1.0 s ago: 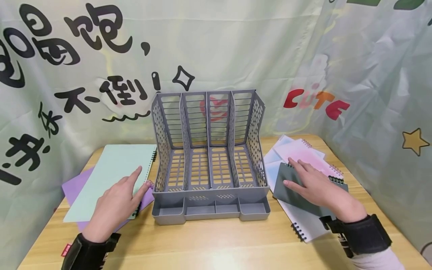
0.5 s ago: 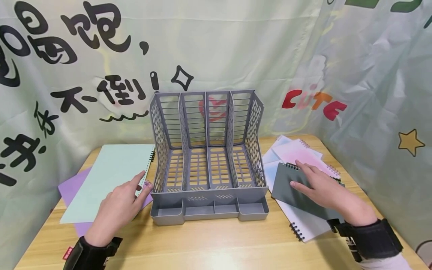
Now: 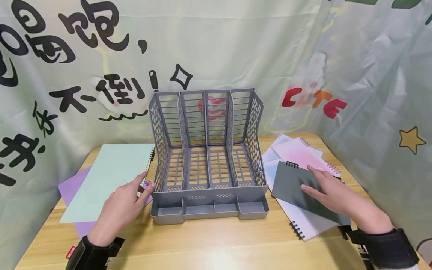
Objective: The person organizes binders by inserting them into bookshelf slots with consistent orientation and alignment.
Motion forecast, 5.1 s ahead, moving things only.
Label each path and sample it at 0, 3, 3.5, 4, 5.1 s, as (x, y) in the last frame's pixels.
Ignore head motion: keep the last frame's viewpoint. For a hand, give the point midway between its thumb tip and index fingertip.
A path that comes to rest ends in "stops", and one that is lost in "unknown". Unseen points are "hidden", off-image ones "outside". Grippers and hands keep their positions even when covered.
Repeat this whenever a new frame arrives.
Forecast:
dark green spiral notebook: (307, 192) hidden hidden (306, 188) (302, 181)

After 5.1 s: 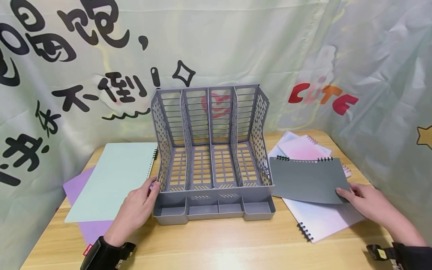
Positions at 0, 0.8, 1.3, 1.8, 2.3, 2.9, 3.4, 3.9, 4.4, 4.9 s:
dark green spiral notebook: (310, 180) (312, 171) (311, 168) (310, 166) (310, 164) (309, 163) (308, 161) (307, 159) (308, 158) (312, 157)
left hand: (161, 180) (161, 180) (161, 181) (162, 178) (163, 168) (165, 157) (165, 157) (165, 158) stops
right hand: (347, 192) (341, 178) (335, 181) (328, 168) (328, 167) (325, 166) (323, 162) (321, 160) (323, 162) (329, 174)

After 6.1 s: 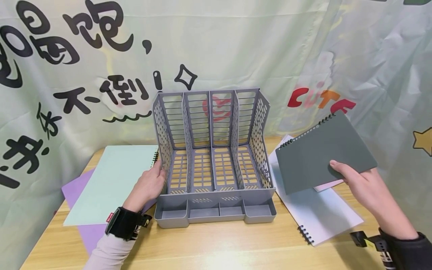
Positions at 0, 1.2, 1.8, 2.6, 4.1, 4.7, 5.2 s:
dark green spiral notebook: (325, 153) (326, 144) (317, 141) (292, 140) (265, 141) (260, 141) (257, 141)
right hand: (342, 169) (341, 154) (330, 154) (307, 137) (279, 150) (274, 150) (274, 149)

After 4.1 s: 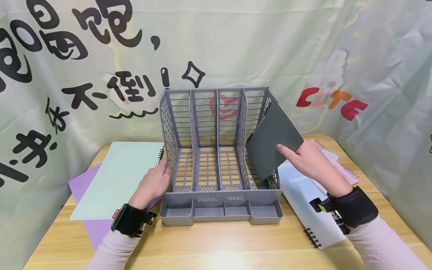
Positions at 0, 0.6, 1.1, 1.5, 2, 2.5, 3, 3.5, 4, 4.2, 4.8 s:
dark green spiral notebook: (273, 142) (267, 141) stops
right hand: (287, 151) (283, 151) (282, 150) (282, 149) (280, 147) (281, 148) (283, 148) (282, 148) (279, 149) stops

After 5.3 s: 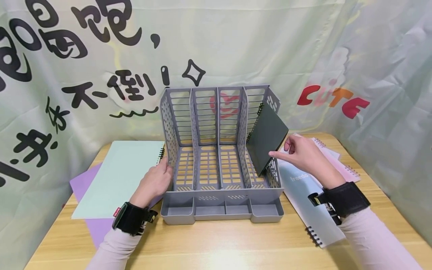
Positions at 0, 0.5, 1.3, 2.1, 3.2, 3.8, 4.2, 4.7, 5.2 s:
pink spiral notebook: (331, 158) (331, 158) (331, 158) (331, 158) (331, 158) (325, 165) (326, 165) (331, 165) (329, 165)
right hand: (283, 153) (290, 158) (313, 162) (325, 167) (339, 174) (342, 181) (345, 186) (351, 189) (353, 189)

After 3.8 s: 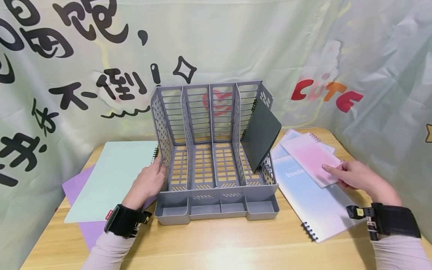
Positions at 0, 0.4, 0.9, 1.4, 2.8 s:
right hand: (337, 176) (340, 180) (346, 183) (348, 183) (345, 182)

